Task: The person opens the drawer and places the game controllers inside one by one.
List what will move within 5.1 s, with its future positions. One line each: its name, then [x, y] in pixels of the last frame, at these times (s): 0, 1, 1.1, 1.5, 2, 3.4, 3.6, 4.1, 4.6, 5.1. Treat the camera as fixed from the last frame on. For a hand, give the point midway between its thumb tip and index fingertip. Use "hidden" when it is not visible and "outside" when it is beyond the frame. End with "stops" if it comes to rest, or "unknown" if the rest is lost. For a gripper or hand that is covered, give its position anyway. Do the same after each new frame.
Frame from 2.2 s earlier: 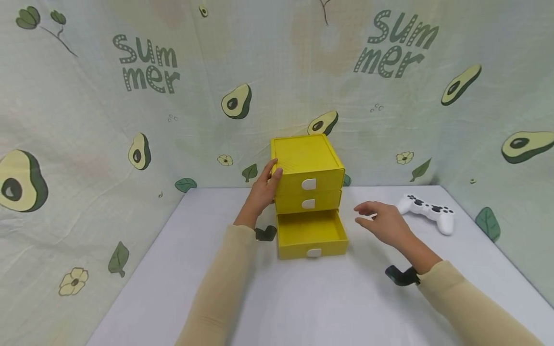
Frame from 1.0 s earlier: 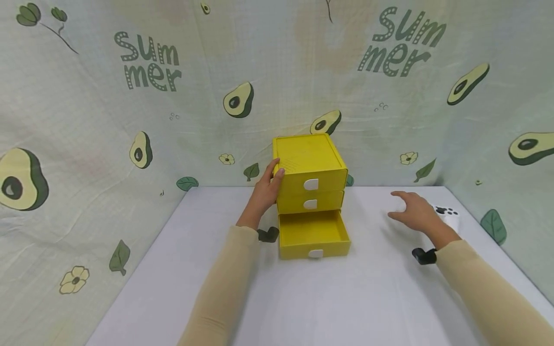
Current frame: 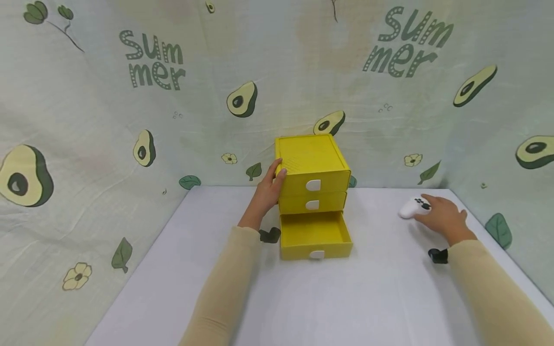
white game controller: [432, 208] [432, 209] [432, 209] [430, 212] [426, 214] [405, 216] [398, 211] [382, 204] [369, 203] [356, 206]
right hand: [426, 207] [435, 212] [436, 213] [433, 215] [429, 218] [408, 218] [400, 214] [385, 207] [372, 205] [357, 207]

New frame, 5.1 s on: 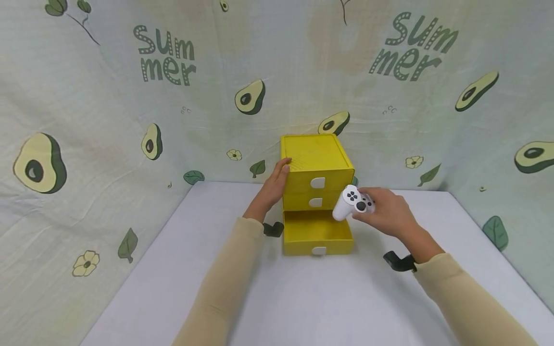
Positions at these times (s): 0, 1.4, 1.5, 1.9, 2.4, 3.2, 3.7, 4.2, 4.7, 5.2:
white game controller: [360, 203] [325, 206] [322, 206] [317, 211] [313, 217] [313, 222] [312, 226] [313, 228] [316, 228] [318, 228]
right hand: [361, 205] [323, 208] [321, 208] [316, 214] [312, 219] [311, 227] [311, 230] [310, 233] [310, 231] [315, 225]

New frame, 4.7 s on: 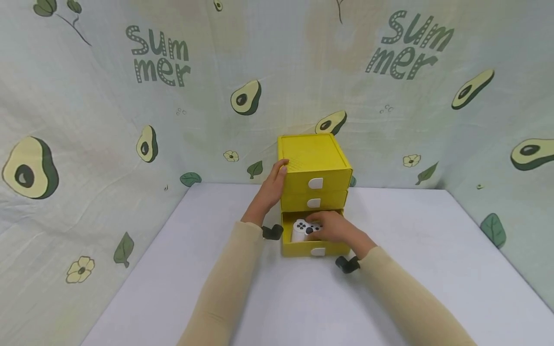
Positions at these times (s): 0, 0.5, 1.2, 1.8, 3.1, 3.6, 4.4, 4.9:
right hand: [308, 232] [313, 226] [327, 238] [329, 249] [326, 254] [326, 251] [325, 246] [325, 243]

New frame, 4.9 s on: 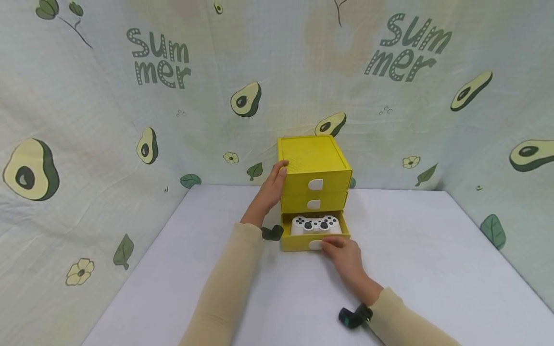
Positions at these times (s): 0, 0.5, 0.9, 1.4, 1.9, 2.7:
yellow drawer with white handle: [315, 236] [314, 231] [313, 227] [312, 222] stops
right hand: [325, 244] [323, 237] [322, 231] [321, 225] [320, 221] [320, 219]

